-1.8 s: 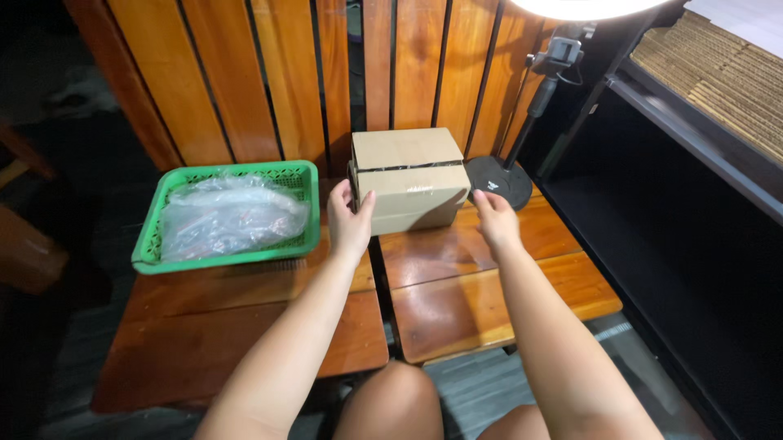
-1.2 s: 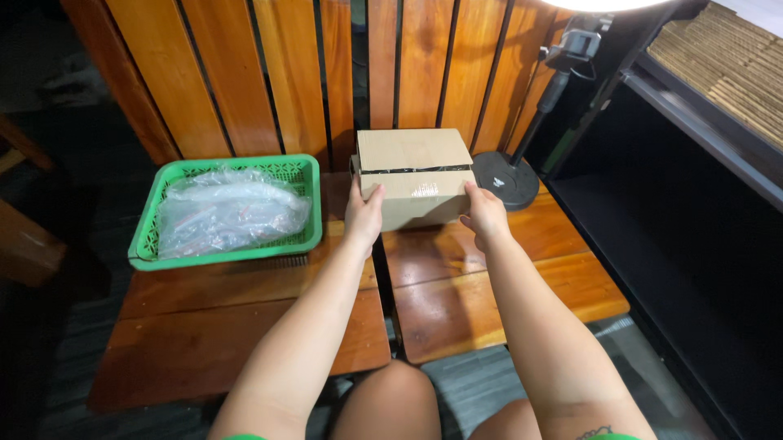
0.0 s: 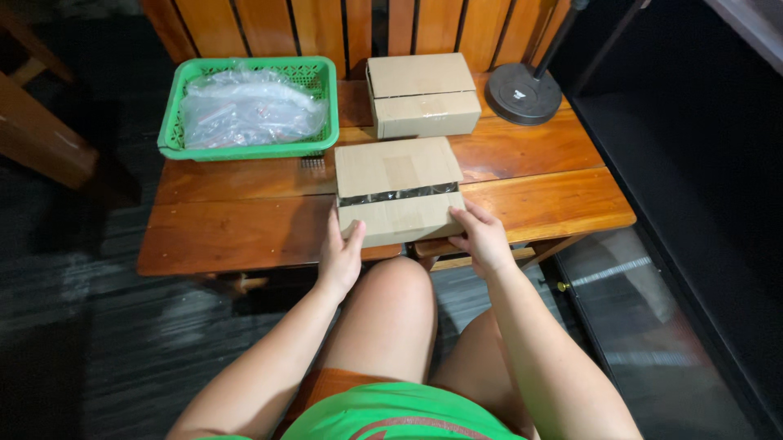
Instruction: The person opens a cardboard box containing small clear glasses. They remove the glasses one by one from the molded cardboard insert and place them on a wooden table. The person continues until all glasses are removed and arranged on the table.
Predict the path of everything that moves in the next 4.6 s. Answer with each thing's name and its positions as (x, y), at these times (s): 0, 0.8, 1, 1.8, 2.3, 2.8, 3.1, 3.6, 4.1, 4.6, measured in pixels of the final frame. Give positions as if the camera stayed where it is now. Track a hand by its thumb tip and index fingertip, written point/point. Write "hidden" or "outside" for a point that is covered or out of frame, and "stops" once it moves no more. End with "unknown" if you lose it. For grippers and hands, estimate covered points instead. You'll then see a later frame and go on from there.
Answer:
left hand: (363, 219)/(336, 201) (370, 140)/(371, 124) (381, 123)/(378, 111) (350, 222)/(340, 205) (351, 225)/(340, 216) (355, 224)/(349, 213) (341, 217)/(343, 218) (358, 303)/(354, 313) (371, 324)/(361, 330) (410, 216)/(413, 204)
right hand: (451, 206)/(458, 197) (458, 211)/(462, 203) (457, 210)/(463, 203) (458, 217)/(468, 204) (458, 200)/(470, 196) (470, 187)/(463, 199) (485, 187)/(470, 202) (479, 270)/(484, 267) (463, 287)/(470, 275) (465, 219)/(471, 198)

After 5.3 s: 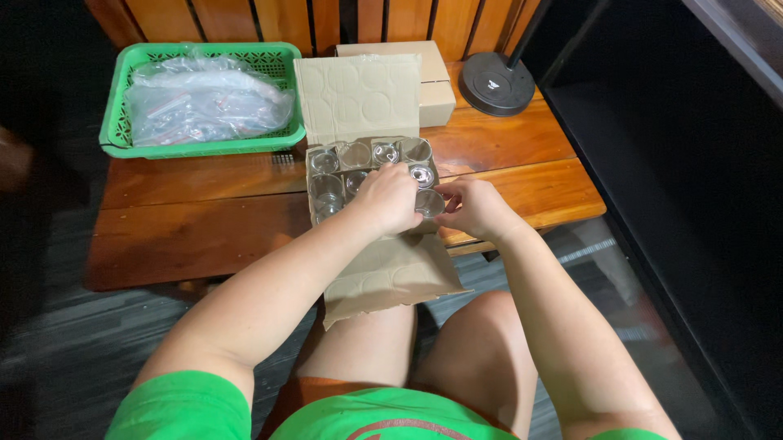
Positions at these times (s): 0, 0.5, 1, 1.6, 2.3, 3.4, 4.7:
small clear glass: (428, 203) (429, 204) (446, 187) (542, 146) (548, 111) stops
left hand: (418, 218)/(410, 198) (420, 217)/(411, 198) (439, 194)/(439, 166) (533, 149)/(529, 136) (543, 125)/(530, 115) (423, 169)/(425, 153) (383, 208)/(385, 198)
right hand: (435, 221)/(437, 190) (435, 221)/(436, 191) (452, 200)/(455, 167) (533, 162)/(563, 132) (544, 120)/(569, 103) (468, 163)/(473, 149) (396, 230)/(405, 196)

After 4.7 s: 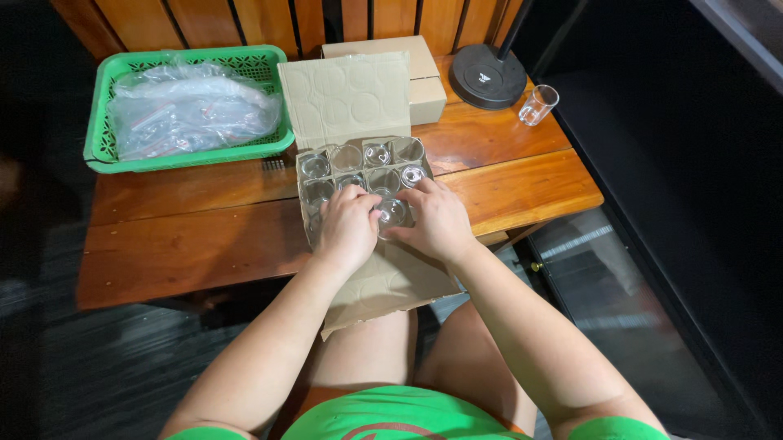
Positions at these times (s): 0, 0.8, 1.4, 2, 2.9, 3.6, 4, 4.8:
small clear glass: (391, 214) (422, 183) (459, 167) (509, 146) (511, 115) (513, 109) stops
left hand: (377, 214)/(379, 204) (407, 180)/(398, 173) (466, 178)/(437, 159) (513, 160)/(502, 135) (516, 128)/(506, 116) (510, 141)/(498, 124) (373, 179)/(370, 160) (342, 234)/(341, 204)
right hand: (391, 237)/(399, 202) (417, 198)/(438, 166) (455, 194)/(484, 161) (506, 167)/(524, 144) (509, 126)/(524, 118) (506, 131)/(515, 129) (402, 177)/(406, 167) (374, 230)/(366, 204)

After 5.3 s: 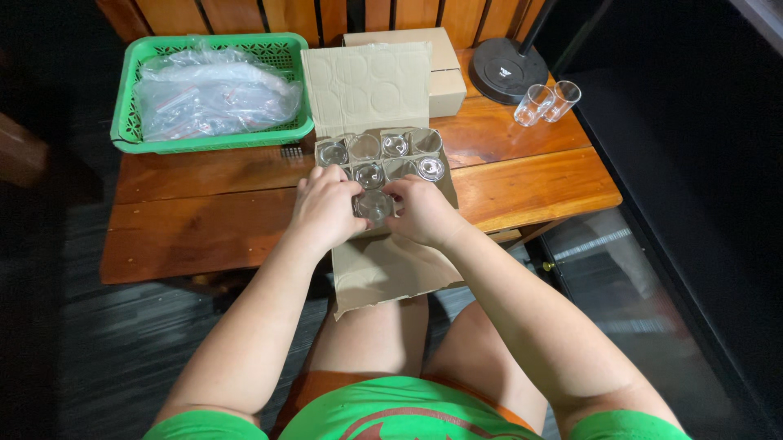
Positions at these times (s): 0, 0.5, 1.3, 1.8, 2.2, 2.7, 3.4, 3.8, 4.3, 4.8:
small clear glass: (373, 205) (377, 192) (487, 125) (520, 113) (509, 110) (512, 106) stops
left hand: (365, 223)/(361, 197) (378, 210)/(370, 170) (489, 148)/(480, 103) (531, 129)/(516, 102) (520, 123)/(505, 102) (529, 113)/(506, 106) (522, 109)/(495, 94) (406, 145)/(396, 131) (397, 199)/(386, 163) (398, 196)/(386, 165)
right hand: (388, 221)/(384, 193) (388, 211)/(392, 174) (481, 144)/(517, 111) (519, 125)/(539, 109) (511, 133)/(531, 106) (507, 133)/(531, 106) (524, 136)/(532, 124) (480, 139)/(483, 129) (408, 185)/(414, 155) (407, 197)/(411, 161)

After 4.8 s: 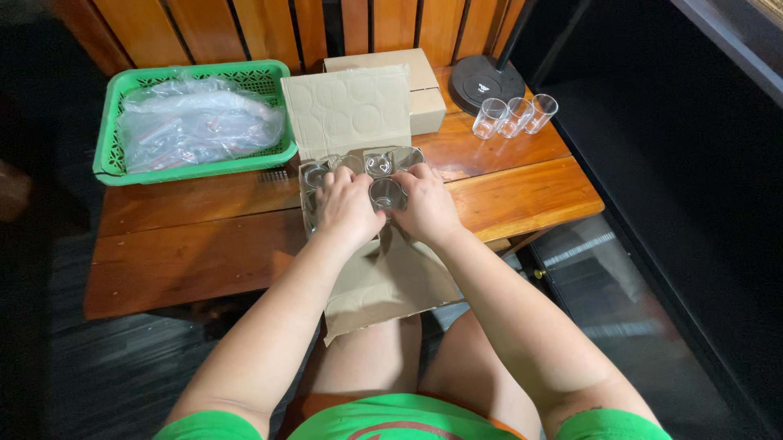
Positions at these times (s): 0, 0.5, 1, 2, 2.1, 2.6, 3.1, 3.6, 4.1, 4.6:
small clear glass: (387, 194) (388, 197) (400, 170) (482, 138) (481, 136) (467, 128) stops
left hand: (382, 216)/(369, 185) (379, 216)/(369, 187) (396, 198)/(389, 157) (492, 156)/(476, 125) (493, 152)/(473, 130) (486, 141)/(470, 133) (483, 145)/(459, 134) (483, 140)/(469, 139) (451, 150)/(445, 139) (411, 198)/(409, 180)
right hand: (392, 215)/(393, 180) (393, 219)/(397, 184) (400, 198)/(413, 162) (479, 153)/(500, 129) (478, 149)/(497, 126) (474, 139)/(486, 126) (473, 144)/(481, 132) (470, 136)/(480, 134) (453, 161)/(459, 153) (417, 207)/(427, 178)

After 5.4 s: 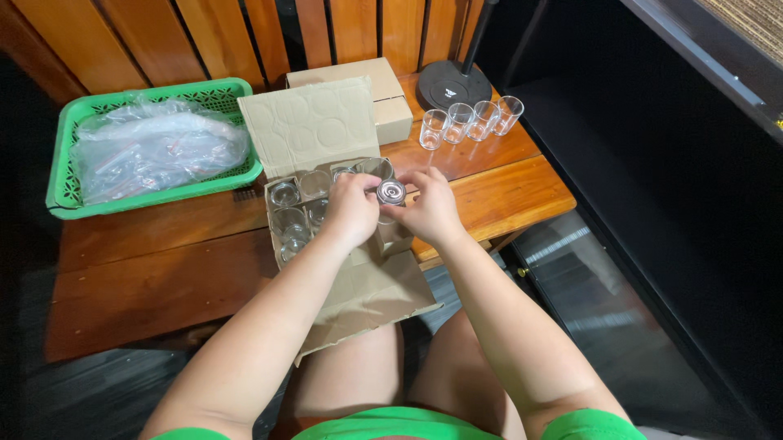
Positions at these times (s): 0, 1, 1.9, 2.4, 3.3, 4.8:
small clear glass: (390, 194) (498, 168) (523, 148) (526, 141) (529, 137) (510, 133)
left hand: (371, 194)/(376, 182) (499, 181)/(477, 167) (521, 164)/(508, 142) (527, 155)/(511, 141) (542, 155)/(519, 134) (362, 182)/(359, 162)
right hand: (383, 209)/(399, 183) (485, 189)/(515, 158) (513, 156)/(530, 145) (513, 153)/(533, 141) (513, 153)/(536, 138) (386, 185)/(381, 161)

